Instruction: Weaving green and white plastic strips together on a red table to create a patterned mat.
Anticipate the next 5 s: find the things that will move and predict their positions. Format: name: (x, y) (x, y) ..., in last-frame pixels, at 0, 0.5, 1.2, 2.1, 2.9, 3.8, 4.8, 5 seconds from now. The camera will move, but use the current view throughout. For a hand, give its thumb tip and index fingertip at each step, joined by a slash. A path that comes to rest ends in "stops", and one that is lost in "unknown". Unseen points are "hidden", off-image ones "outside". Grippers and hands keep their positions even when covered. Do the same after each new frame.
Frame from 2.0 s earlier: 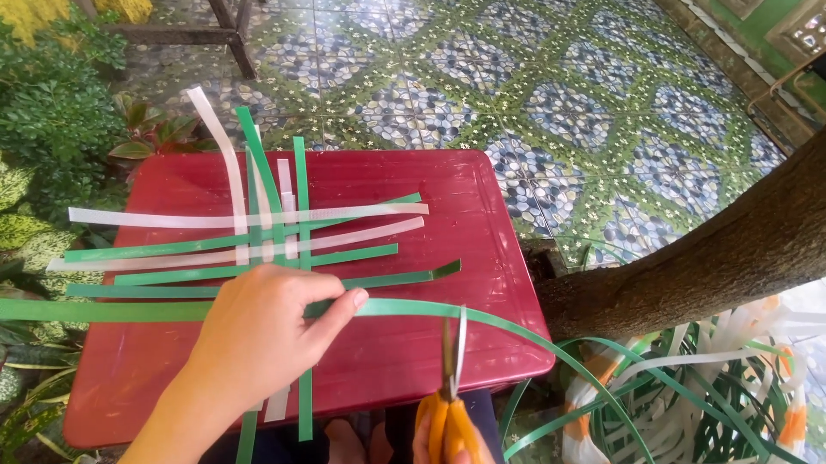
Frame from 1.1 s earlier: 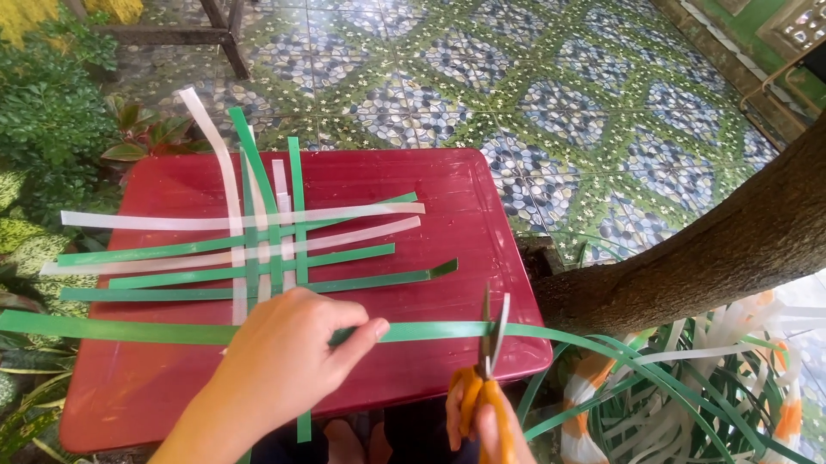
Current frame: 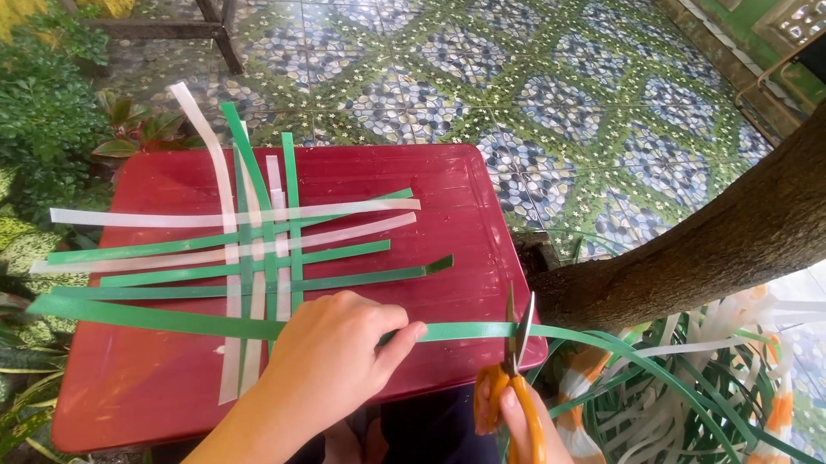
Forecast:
orange-handled scissors: (510, 374) (513, 381) (533, 376) (563, 321) (487, 261) stops
green plastic strip: (271, 330) (277, 325) (292, 328) (259, 303) (378, 306) (455, 223) (348, 279) (381, 264)
woven mat of green and white strips: (258, 250) (258, 250) (258, 250) (258, 250) (258, 250) (258, 250) (266, 265) (265, 265)
left hand: (421, 327)/(375, 358) (432, 320)/(396, 347) (443, 336)/(405, 360) (382, 339)/(395, 335) (357, 321)/(385, 320) (272, 299)/(264, 258) (324, 338)/(304, 289) (324, 336)/(304, 288)
right hand: (502, 386)/(486, 420) (488, 380)/(491, 442) (521, 383)/(510, 422) (541, 337)/(546, 352) (497, 259)/(498, 248) (448, 302)/(427, 312) (359, 317)/(362, 287) (389, 305)/(391, 277)

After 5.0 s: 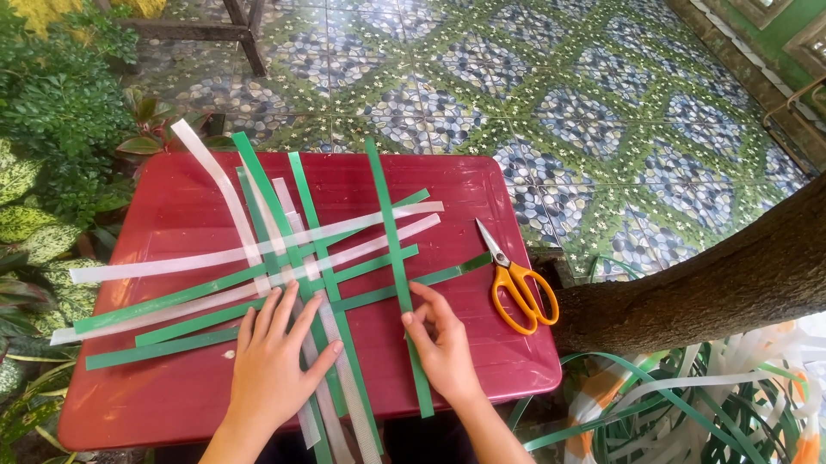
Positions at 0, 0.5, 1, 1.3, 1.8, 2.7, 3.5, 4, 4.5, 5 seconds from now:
green plastic strip: (399, 273) (404, 273) (451, 251) (514, 219) (461, 223) (303, 302) (282, 306) (380, 267) (385, 264) (453, 263)
woven mat of green and white strips: (287, 273) (283, 273) (252, 273) (235, 291) (240, 307) (251, 321) stops
left hand: (339, 344)/(320, 294) (337, 341)/(303, 291) (301, 312)/(283, 283) (273, 326)/(268, 288) (290, 336)/(272, 286) (305, 330)/(290, 300) (313, 336)/(298, 273) (322, 336)/(295, 266) (324, 319)/(297, 267) (325, 322)/(299, 276)
right hand: (405, 316)/(409, 287) (414, 317)/(415, 291) (444, 313)/(450, 280) (484, 304)/(493, 271) (431, 320)/(443, 287) (334, 352)/(342, 319) (332, 360)/(331, 324) (396, 302)/(368, 299) (391, 311)/(385, 304) (416, 299)/(420, 310)

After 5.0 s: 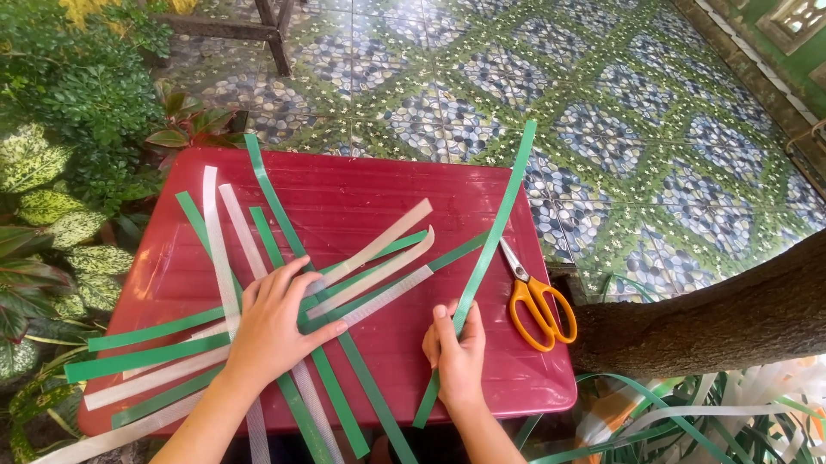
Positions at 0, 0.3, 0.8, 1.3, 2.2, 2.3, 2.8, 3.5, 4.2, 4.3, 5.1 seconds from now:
green plastic strip: (478, 275) (473, 235) (489, 218) (455, 246) (413, 284) (416, 285) (435, 266) (392, 292) (441, 272) (481, 255) (425, 288)
left hand: (345, 324)/(322, 277) (347, 324)/(323, 278) (346, 324)/(323, 268) (346, 327)/(327, 268) (349, 325)/(318, 259) (348, 325)/(317, 259) (349, 324)/(320, 259) (348, 324)/(321, 264) stops
right hand: (438, 308)/(442, 319) (429, 269)/(442, 247) (469, 261)/(451, 247) (461, 270)/(457, 261) (432, 333)/(443, 309) (442, 335)/(444, 315) (453, 311)/(455, 291) (418, 335)/(417, 316) (444, 307)/(436, 296) (469, 297)/(459, 285) (436, 305)/(431, 320)

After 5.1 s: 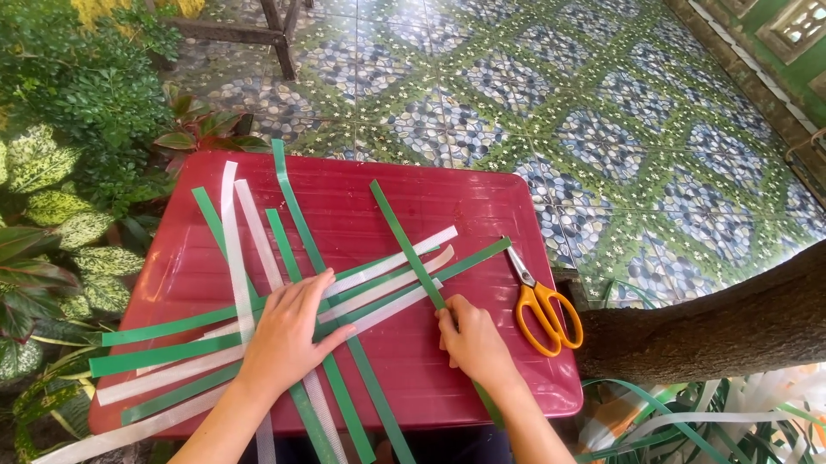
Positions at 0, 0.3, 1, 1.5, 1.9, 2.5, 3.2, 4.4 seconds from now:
green plastic strip: (434, 294) (449, 269) (458, 253) (437, 272) (416, 291) (353, 316) (364, 314) (358, 321)
left hand: (354, 329)/(334, 273) (354, 328)/(338, 279) (355, 329)/(340, 280) (354, 327)/(339, 280) (360, 337)/(339, 278) (364, 358)/(335, 273) (364, 354)/(345, 279) (360, 346)/(346, 285)
right hand: (444, 311)/(439, 325) (479, 282)/(481, 286) (493, 253)/(488, 251) (466, 288)/(457, 279) (444, 311)/(433, 305) (365, 341)/(367, 332) (374, 366)/(376, 324) (370, 373)/(370, 333)

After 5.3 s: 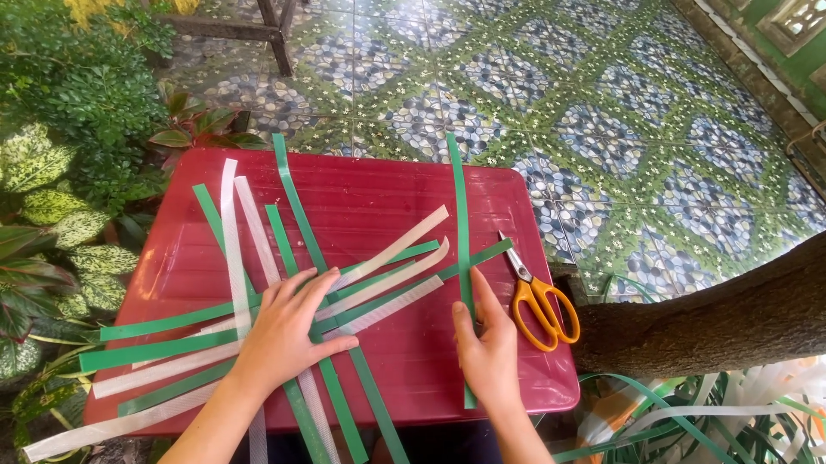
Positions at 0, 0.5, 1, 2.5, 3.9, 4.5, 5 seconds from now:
green plastic strip: (465, 271) (441, 262) (469, 279) (348, 254) (379, 282) stops
left hand: (357, 343)/(339, 272) (357, 344)/(338, 276) (361, 340)/(337, 271) (347, 333)/(338, 279) (368, 368)/(359, 300) (356, 348)/(358, 305) (358, 333)/(351, 283)
right hand: (458, 306)/(474, 267) (441, 311)/(449, 268) (425, 312)/(437, 317) (369, 335)/(377, 302) (388, 323)/(406, 271) (393, 321)/(410, 278) (394, 320)/(411, 278)

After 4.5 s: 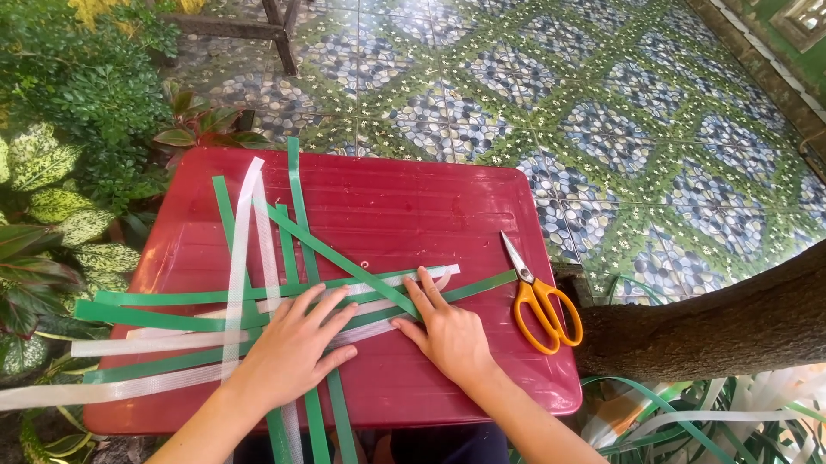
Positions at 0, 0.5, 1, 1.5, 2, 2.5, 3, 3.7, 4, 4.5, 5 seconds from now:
green plastic strip: (377, 284) (378, 283) (383, 275) (382, 271) (384, 274) (420, 262) (472, 235) (421, 266) (417, 256) (356, 276) (371, 278)
left hand: (355, 350)/(357, 307) (357, 335)/(350, 285) (361, 342)/(358, 287) (359, 341)/(356, 286) (309, 287)/(328, 255) (351, 286)/(348, 265) (350, 285)/(355, 276) (357, 292)/(355, 285) (358, 295)/(358, 288) (363, 296)/(361, 300) (364, 292)/(361, 281)
right hand: (393, 324)/(410, 280) (393, 322)/(411, 279) (393, 320)/(419, 262) (393, 322)/(422, 267) (400, 324)/(423, 267) (445, 305)/(447, 273) (473, 300)/(482, 250) (417, 301)/(429, 261) (404, 297)/(426, 269) (419, 307)/(406, 279) (408, 315)/(418, 288)

